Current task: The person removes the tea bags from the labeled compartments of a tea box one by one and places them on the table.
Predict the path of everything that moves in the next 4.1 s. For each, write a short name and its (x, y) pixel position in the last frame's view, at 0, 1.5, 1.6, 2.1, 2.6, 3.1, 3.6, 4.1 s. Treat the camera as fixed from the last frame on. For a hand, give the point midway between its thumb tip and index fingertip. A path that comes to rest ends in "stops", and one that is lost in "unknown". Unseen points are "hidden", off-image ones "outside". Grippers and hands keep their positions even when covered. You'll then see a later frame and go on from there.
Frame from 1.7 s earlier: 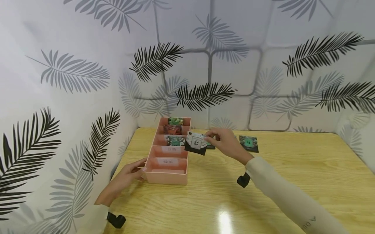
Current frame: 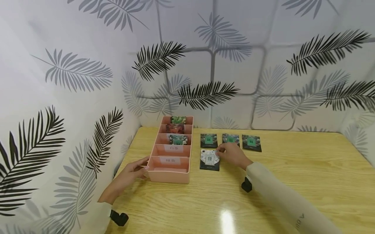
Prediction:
right hand: (214, 150) (207, 137) (204, 136) (188, 135) (184, 138) (181, 137) (180, 138) (183, 134)

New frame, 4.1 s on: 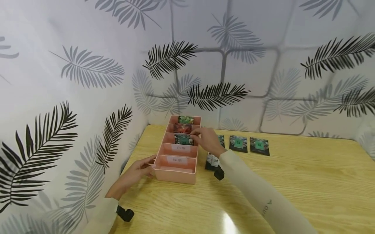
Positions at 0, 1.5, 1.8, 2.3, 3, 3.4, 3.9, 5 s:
teal and black tea bag: (183, 139) (214, 141) (221, 146) (235, 155) (240, 165) (242, 164) (242, 164) (237, 166)
right hand: (190, 134) (221, 133) (228, 138) (239, 146) (245, 154) (245, 153) (245, 152) (219, 132)

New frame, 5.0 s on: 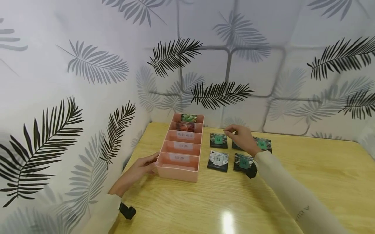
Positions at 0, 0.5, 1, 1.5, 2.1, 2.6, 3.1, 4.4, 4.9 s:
red and black tea bag: (186, 127) (186, 127) (185, 126) (185, 127) (186, 127) (192, 122) (208, 126) (247, 145) (260, 154)
right hand: (222, 131) (200, 126) (192, 124) (190, 127) (190, 124) (200, 116) (215, 120) (251, 137) (265, 145)

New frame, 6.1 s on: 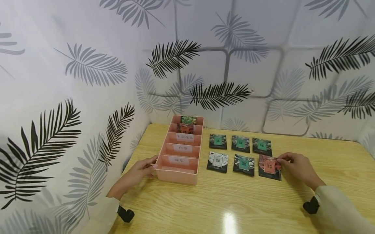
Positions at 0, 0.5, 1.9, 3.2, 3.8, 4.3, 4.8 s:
red and black tea bag: (185, 129) (185, 129) (185, 129) (184, 128) (186, 129) (188, 127) (191, 121)
right hand: (270, 156) (271, 155) (225, 133) (192, 125) (191, 128) (193, 123) (198, 116)

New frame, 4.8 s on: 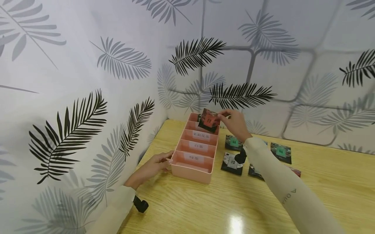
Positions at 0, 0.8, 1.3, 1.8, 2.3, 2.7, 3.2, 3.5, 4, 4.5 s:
red and black tea bag: (209, 121) (225, 130) (233, 142) (233, 163) (230, 178) (229, 187) (229, 190) stops
right hand: (216, 116) (232, 124) (239, 136) (239, 155) (237, 168) (235, 174) (235, 177) (236, 174) (237, 158) (226, 139)

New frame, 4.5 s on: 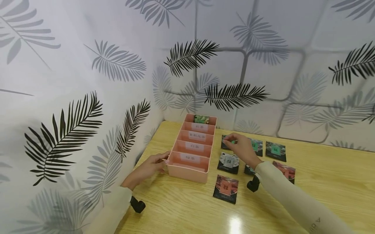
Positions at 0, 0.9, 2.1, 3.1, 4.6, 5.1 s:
bright green tea bag: (202, 120) (202, 120) (201, 119) (201, 119) (229, 130) (242, 146)
right hand: (221, 139) (207, 121) (205, 121) (207, 118) (235, 125) (247, 139)

